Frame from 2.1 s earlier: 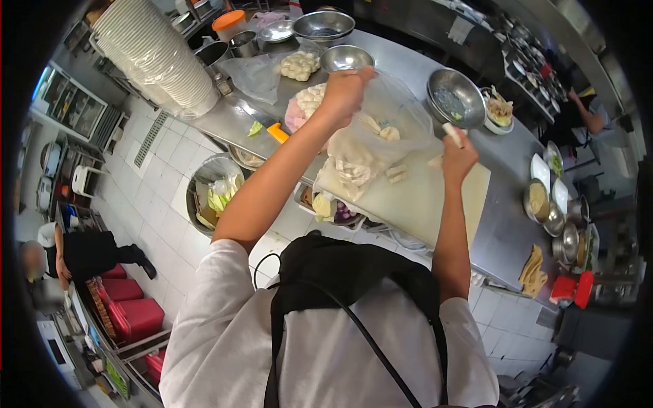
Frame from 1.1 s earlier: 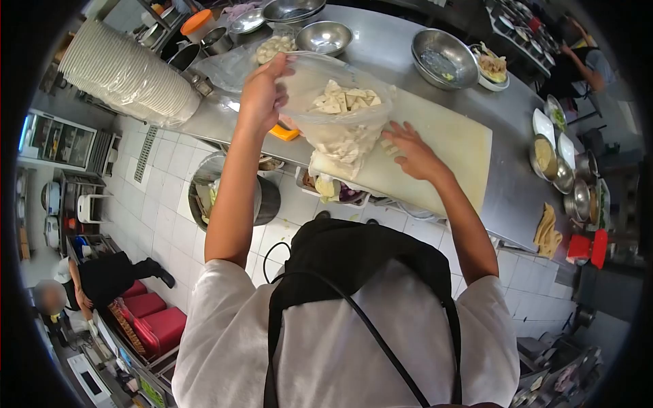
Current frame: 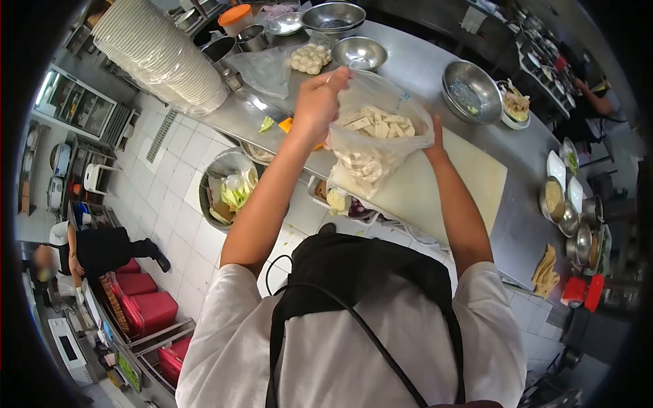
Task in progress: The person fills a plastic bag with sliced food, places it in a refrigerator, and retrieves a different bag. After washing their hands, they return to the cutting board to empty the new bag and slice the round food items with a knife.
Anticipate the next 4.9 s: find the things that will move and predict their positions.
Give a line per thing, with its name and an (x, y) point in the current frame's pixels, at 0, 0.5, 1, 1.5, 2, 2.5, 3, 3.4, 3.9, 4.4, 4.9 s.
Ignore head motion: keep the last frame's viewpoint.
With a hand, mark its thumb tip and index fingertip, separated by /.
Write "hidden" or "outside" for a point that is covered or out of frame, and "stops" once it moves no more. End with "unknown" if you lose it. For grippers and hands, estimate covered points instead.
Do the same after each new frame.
clear plastic bag of sliced food: (373, 135) (370, 141) (405, 145) (561, 222) (529, 241) (531, 242) (532, 244) (529, 244) (523, 240) (521, 231) (426, 169)
pair of pale food slices: hidden hidden hidden hidden (462, 171) (470, 171) (478, 170) hidden hidden hidden hidden
left hand: (345, 68)/(355, 80) (361, 64)/(369, 73) (426, 66)/(429, 83) (607, 169)/(600, 179) (568, 224)/(561, 223) (441, 159)/(426, 135) (454, 167)/(464, 161) (561, 258)/(562, 257) (516, 249)/(531, 216) (528, 267)/(542, 215) (443, 183)/(443, 155)
right hand: (414, 119)/(413, 111) (404, 109)/(414, 88) (455, 161)/(452, 145) (597, 238)/(599, 233) (560, 251)/(561, 248) (577, 262)/(585, 259) (566, 258)/(574, 258) (564, 258)/(565, 254) (559, 255)/(558, 253) (560, 204)/(558, 190) (474, 155)/(471, 142)

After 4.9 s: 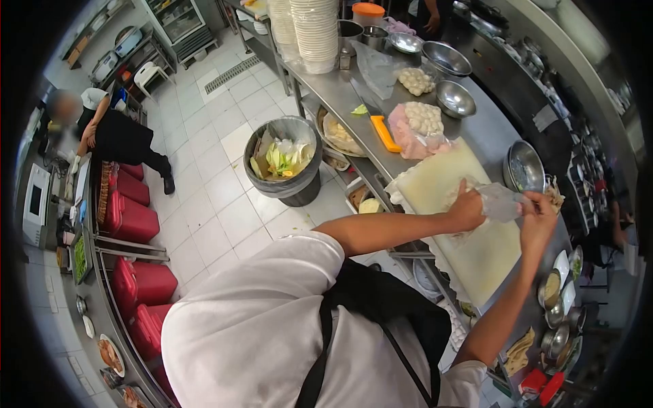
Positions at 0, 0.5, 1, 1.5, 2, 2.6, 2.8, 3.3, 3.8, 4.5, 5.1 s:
clear plastic bag of sliced food: (480, 206) (475, 211) (516, 231) (484, 250) (477, 228) (470, 209) (471, 209) (473, 210) (477, 215) (472, 357) hidden
left hand: (488, 222)/(496, 201) (489, 216)/(496, 200) (530, 223)/(540, 216) (533, 229)/(547, 224) (487, 218)/(500, 213) (490, 221)/(495, 212) (492, 217)/(491, 207) (501, 205)/(497, 206) (482, 229)/(494, 199) (513, 367)/(513, 368) outside/(483, 406)
right hand: (526, 203)/(527, 193) (516, 231)/(516, 227) (498, 238)/(495, 236) (548, 234)/(544, 227) (495, 230)/(500, 222) (494, 225)/(491, 226) (493, 223)/(492, 224) (495, 221)/(499, 214) (496, 208)/(504, 200) (476, 378)/(479, 359) unknown

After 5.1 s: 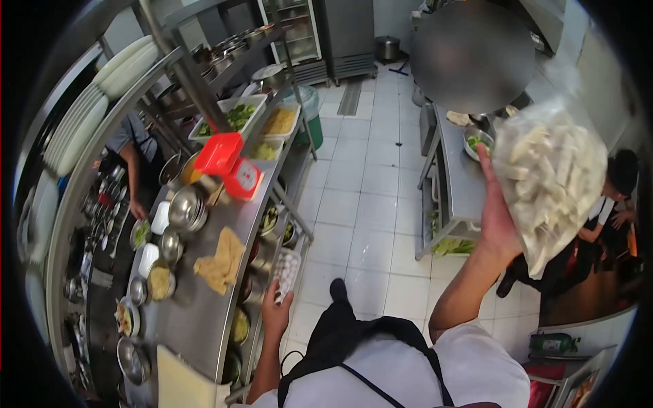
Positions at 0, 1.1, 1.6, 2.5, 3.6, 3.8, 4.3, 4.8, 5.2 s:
clear plastic bag of sliced food: (549, 178) (462, 11) outside outside outside outside (255, 21) (241, 32) (228, 41)
solid grey refrigerator door: hidden (242, 29) (242, 29) (242, 29) (239, 32) (236, 32) (201, 53) (191, 51) (181, 38)
left hand: (291, 295)/(277, 279) (315, 165)/(310, 175) (324, 116)/(317, 123) (287, 72)/(283, 78) (244, 10)/(243, 15) (237, 13)/(238, 18) (199, 40)/(197, 41) (194, 37)/(191, 38) (225, 38)/(221, 47)
right hand: (573, 215)/(558, 143) (465, 7)/(481, 8) outside outside outside outside (254, 20)/(255, 20) (239, 35)/(238, 32) (230, 39)/(228, 43)

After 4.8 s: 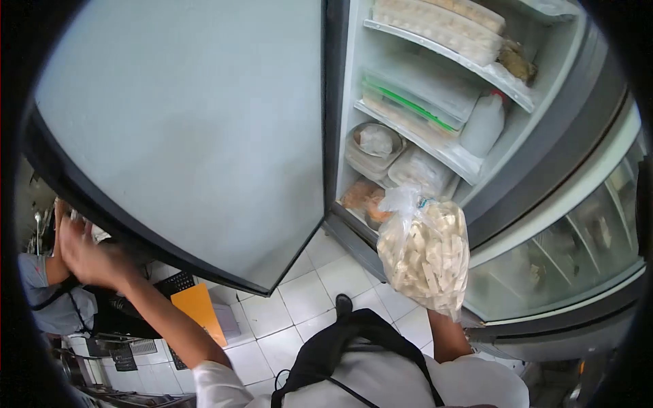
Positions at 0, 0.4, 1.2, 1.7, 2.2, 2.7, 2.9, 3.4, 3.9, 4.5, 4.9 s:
clear plastic bag of sliced food: (425, 252) (344, 219) (320, 204) (384, 136) (368, 141) (381, 159) (396, 166) (533, 79) (531, 28) (523, 44) hidden
solid grey refrigerator door: (189, 133) (185, 36) stops
left hand: (67, 227)/(68, 214) (323, 238)/(306, 205) (283, 201)/(309, 198) (358, 142)/(361, 128) (333, 138)/(356, 135) (350, 163)/(361, 142) (363, 171)/(370, 159) (339, 198)/(338, 174) (301, 230)/(301, 218) (307, 233)/(305, 226) (306, 230)/(305, 224)
right hand: (405, 253)/(420, 226) (370, 198)/(353, 200) (347, 213)/(362, 201) (399, 162)/(413, 147) (374, 178)/(410, 139) (424, 188)/(380, 164) (432, 203)/(401, 179) (528, 103)/(558, 114) (528, 17)/(562, 49) (531, 32)/(534, 34) (391, 153)/(393, 145)

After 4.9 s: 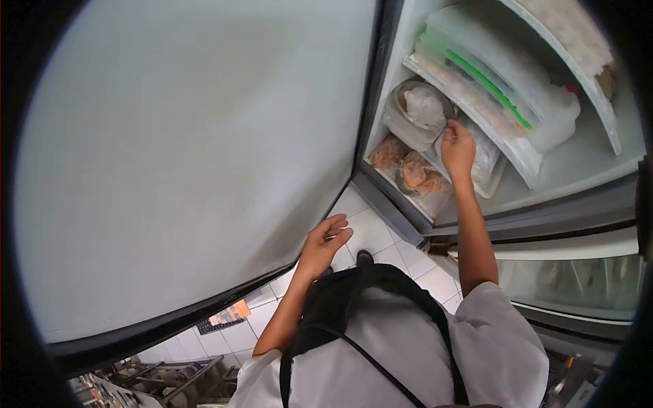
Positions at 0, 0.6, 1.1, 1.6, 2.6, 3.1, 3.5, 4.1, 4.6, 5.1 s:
small plastic bag of round white food: hidden hidden hidden (462, 140) (474, 275) (500, 337) (516, 364) (536, 368) (536, 376) (535, 384)
left hand: (349, 232)/(345, 217) (388, 175)/(390, 174) (409, 120)/(409, 120) (416, 123)/(413, 123) (460, 275)/(468, 260) (517, 332)/(518, 327) (532, 364)/(531, 357) unknown
right hand: (449, 132)/(452, 122) (443, 85)/(451, 74) (454, 78)/(453, 74) (474, 151)/(479, 144) (477, 287)/(484, 268) (509, 339)/(526, 330) (528, 362)/(528, 360) (543, 371)/(542, 371) unknown

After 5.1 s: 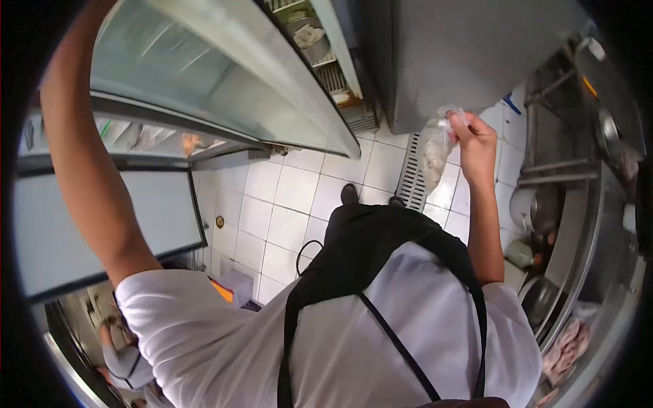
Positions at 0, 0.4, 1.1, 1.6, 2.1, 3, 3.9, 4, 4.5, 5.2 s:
small plastic bag of round white food: (437, 149) (408, 136) (357, 170) (373, 181) (366, 143) (420, 164) (504, 148) (509, 166) (555, 249) (546, 400)
glass refrigerator door: (209, 76) (133, 201) (120, 222) (120, 222) (120, 222) (120, 222) (137, 213) (141, 215) (177, 165) hidden
right hand: (450, 113)/(445, 113) (416, 104)/(412, 107) (349, 140)/(342, 137) (352, 119)/(347, 121) (385, 94)/(375, 89) (451, 99)/(447, 88) (541, 145)/(517, 121) (548, 160)/(526, 133) (572, 259)/(569, 235) outside/(552, 402)

